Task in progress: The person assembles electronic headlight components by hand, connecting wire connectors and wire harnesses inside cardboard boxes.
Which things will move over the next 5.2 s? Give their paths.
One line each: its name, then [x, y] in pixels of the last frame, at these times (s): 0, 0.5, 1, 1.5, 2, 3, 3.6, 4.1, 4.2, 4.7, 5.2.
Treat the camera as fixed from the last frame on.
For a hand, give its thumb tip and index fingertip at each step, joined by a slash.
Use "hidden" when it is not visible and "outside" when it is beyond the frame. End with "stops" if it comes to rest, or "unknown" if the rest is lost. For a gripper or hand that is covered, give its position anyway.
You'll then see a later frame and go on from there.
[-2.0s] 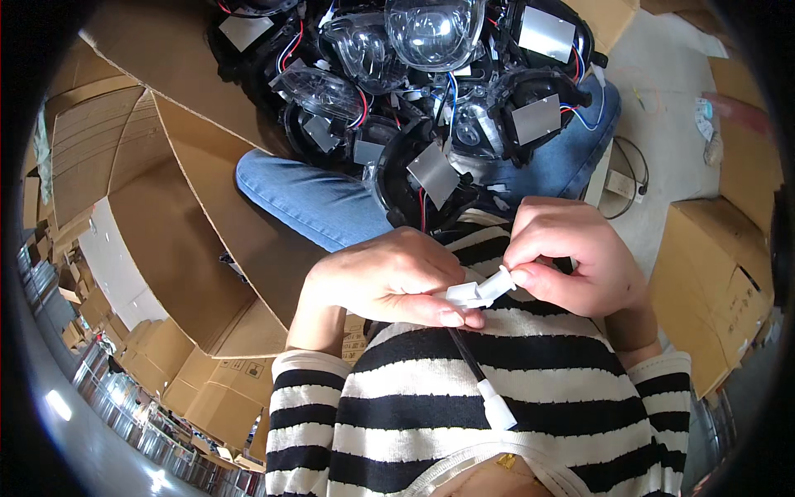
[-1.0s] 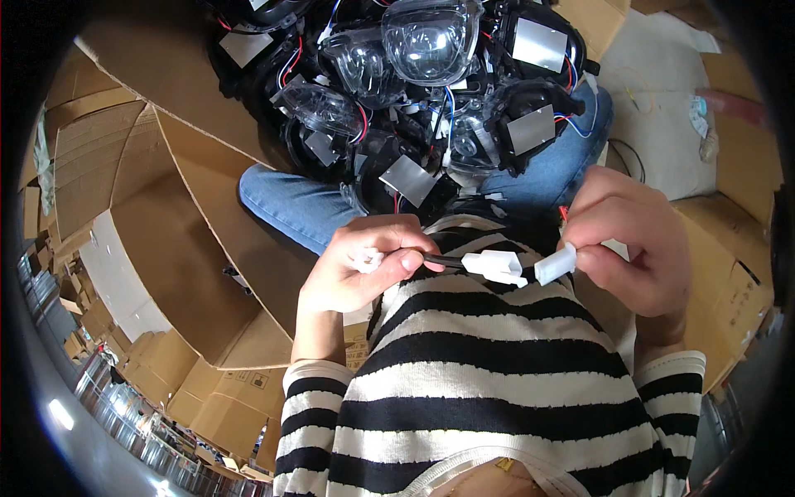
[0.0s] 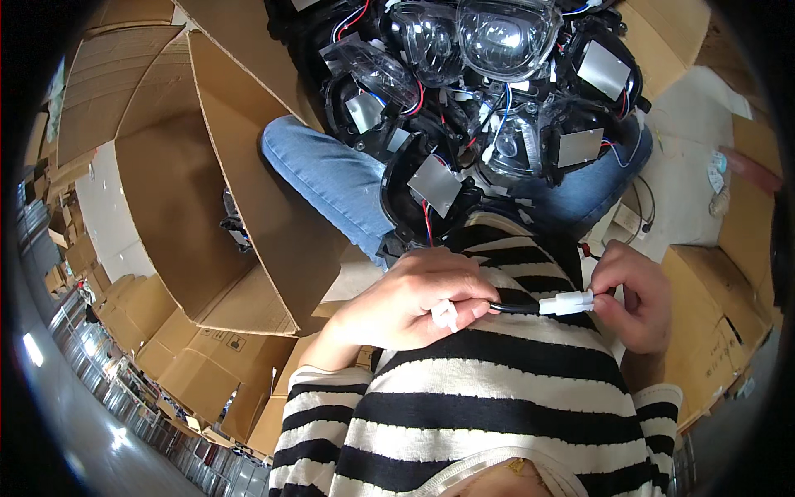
white test plug with lead: [580, 302] [600, 294] [566, 296] [551, 284] [535, 282] [518, 235] [557, 248] [572, 241] [562, 251] [585, 265] [535, 275]
black headlight with wires: [426, 189] [393, 217] [224, 220] hidden hidden hidden hidden hidden hidden hidden hidden
black headlight with wires: [405, 137] [405, 137] [405, 137] [416, 140] [458, 164] [464, 164] [456, 165] [454, 172] [454, 173] [248, 234] [228, 208]
left hand: [481, 311]/[495, 303] [236, 321]/[254, 292] [189, 207]/[193, 199] [434, 172]/[432, 163] [427, 171]/[425, 163] [480, 222]/[478, 231] [474, 220]/[492, 210] [461, 252]/[482, 234] [463, 262]/[486, 246] [105, 326]/[101, 299] [206, 165]/[207, 160]
right hand: [593, 301]/[593, 293] [609, 294]/[614, 280] [584, 295]/[586, 288] [568, 282]/[571, 278] [552, 280]/[557, 276] [537, 239]/[547, 233] [577, 247]/[582, 245] [587, 248]/[594, 245] [580, 249]/[590, 247] [600, 264]/[604, 260] [553, 271]/[555, 269]

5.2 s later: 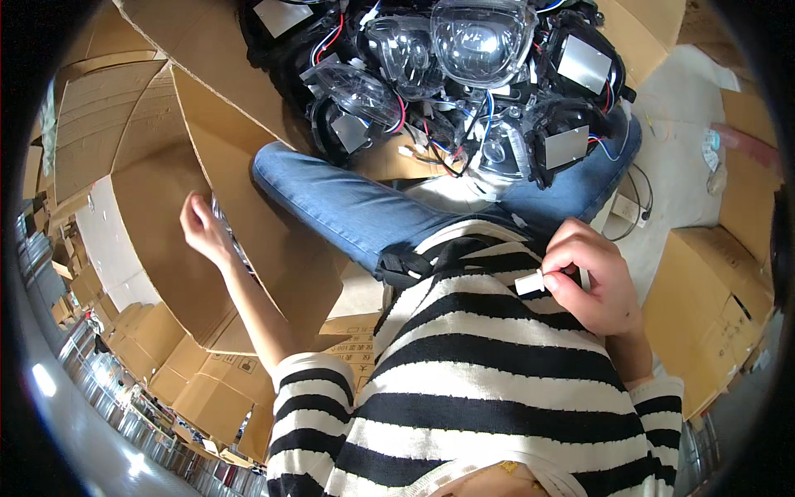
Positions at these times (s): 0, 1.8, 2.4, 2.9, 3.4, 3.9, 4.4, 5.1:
white test plug with lead: [530, 283] [510, 283] [519, 254] [520, 227] [561, 233] [574, 247] [559, 243] [564, 263]
black headlight with wires: [356, 94] [351, 103] [470, 163] [460, 158] [429, 163] [449, 166] [443, 168] [187, 232]
left hand: [202, 196]/[202, 190] [334, 134]/[334, 132] [460, 231]/[481, 191] [449, 218]/[471, 167] [451, 222]/[465, 194] [432, 240]/[442, 223] [432, 239]/[446, 224] [135, 268]/[135, 260]
right hand: [548, 278]/[549, 276] [526, 277]/[531, 275] [535, 257]/[538, 253] [542, 232]/[550, 228] [577, 233]/[577, 233] [593, 249]/[590, 250] [578, 243]/[581, 243] [580, 259]/[580, 259]

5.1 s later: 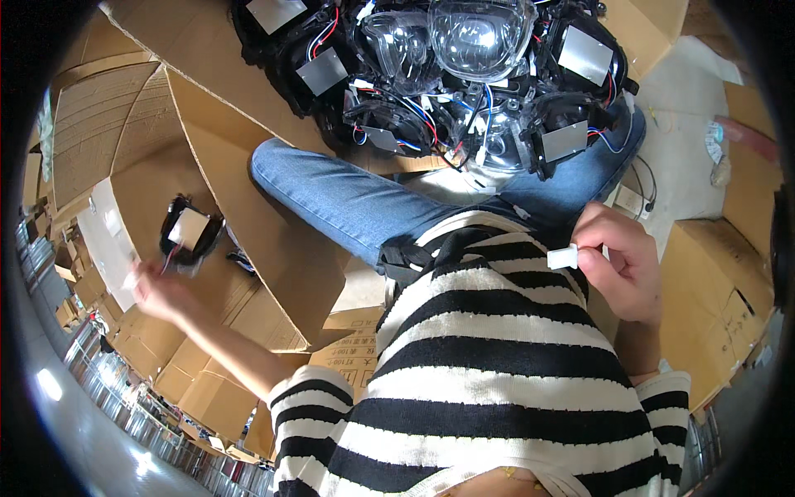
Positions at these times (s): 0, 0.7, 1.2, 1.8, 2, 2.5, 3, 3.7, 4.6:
white test plug with lead: [563, 258] [533, 258] [512, 257] [512, 254] [508, 243] [509, 205] hidden hidden [635, 342]
black headlight with wires: [386, 133] [387, 129] [400, 141] [422, 139] [429, 153] [419, 141] [439, 156] [480, 163] [443, 165]
left hand: [139, 268]/[138, 261] [406, 153]/[406, 152] [397, 173]/[411, 165] [437, 202]/[458, 190] [440, 211]/[453, 184] [446, 210]/[461, 164] [450, 210]/[467, 188] [486, 222]/[504, 205] [463, 228]/[480, 210]

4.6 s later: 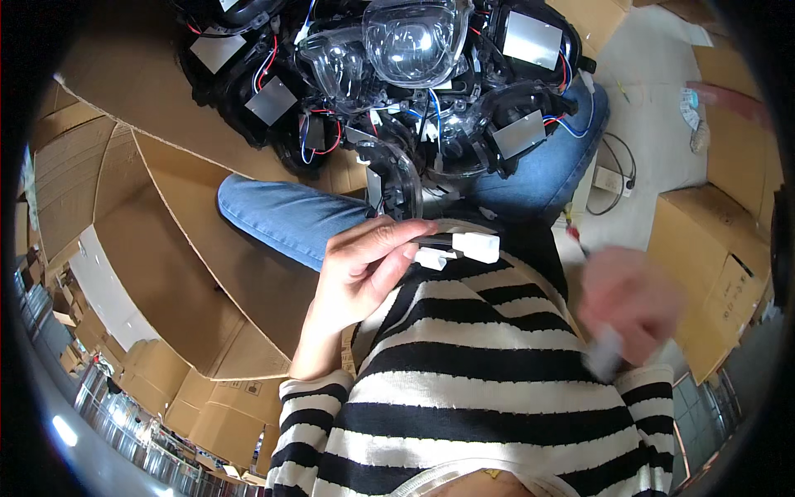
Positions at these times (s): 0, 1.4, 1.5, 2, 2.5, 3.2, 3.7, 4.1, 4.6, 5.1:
white test plug with lead: [604, 354] [509, 268] [494, 278] [462, 272] [458, 275] [441, 277] [432, 248] [424, 215] [473, 253] [457, 270]
black headlight with wires: [391, 180] [202, 273] [167, 277] [207, 267] hidden hidden hidden hidden hidden hidden
black headlight with wires: [271, 102] [271, 102] [271, 102] [271, 102] [260, 89] [351, 192] [352, 182] [372, 166] [357, 181] [369, 183]
left hand: [413, 245]/[428, 224] [105, 373]/[96, 363] [101, 356]/[92, 349] [144, 245]/[131, 251] [283, 82]/[276, 83] [350, 209]/[363, 177] [383, 247]/[393, 210] [389, 233]/[393, 195] [383, 265]/[396, 229] [380, 269]/[415, 243]
right hand: [610, 355]/[603, 357] [532, 262]/[532, 261] [518, 269]/[518, 268] [486, 266]/[485, 269] [483, 269]/[486, 270] [463, 271]/[466, 268] [457, 246]/[458, 246] [453, 222]/[459, 215] [496, 248]/[496, 248] [490, 262]/[485, 262]

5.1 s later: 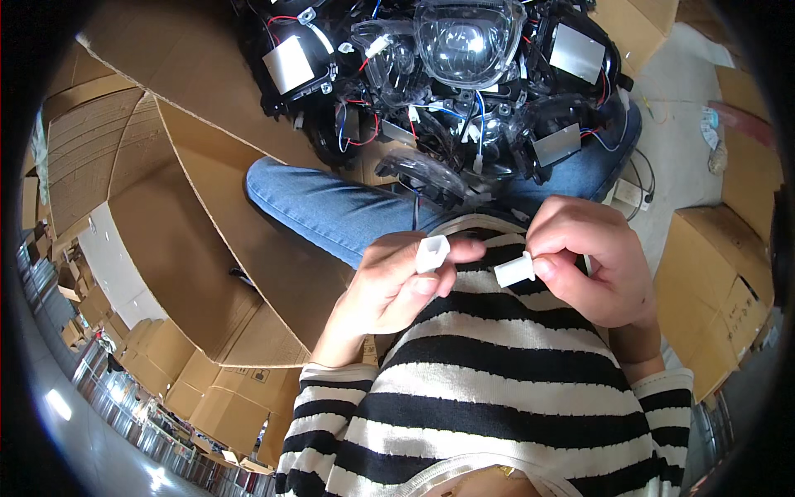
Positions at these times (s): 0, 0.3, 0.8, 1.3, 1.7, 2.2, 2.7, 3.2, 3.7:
white test plug with lead: [514, 271] [496, 299] [495, 312] [517, 305] [493, 277] [506, 255] [482, 267] [523, 250] [524, 246]
black headlight with wires: [425, 179] [427, 193] [432, 192] [173, 267] hidden hidden hidden hidden hidden
black headlight with wires: [288, 65] [288, 65] [288, 65] [288, 65] [288, 65] [299, 58] [348, 179] [418, 168] [438, 179]
left hand: [441, 265]/[470, 242] [438, 324]/[468, 334] [450, 333]/[459, 340] [111, 390]/[107, 370] [176, 182]/[178, 175] [309, 36]/[297, 40] [305, 129]/[333, 101] [454, 237]/[473, 226] [462, 243]/[474, 250]
right hand: [545, 265]/[541, 264] [523, 286]/[520, 284] [521, 302]/[518, 297] [540, 303]/[540, 300] [515, 278]/[515, 274] [521, 257]/[524, 253] [501, 265]/[502, 262] [544, 252]/[542, 247] [547, 249]/[554, 248]

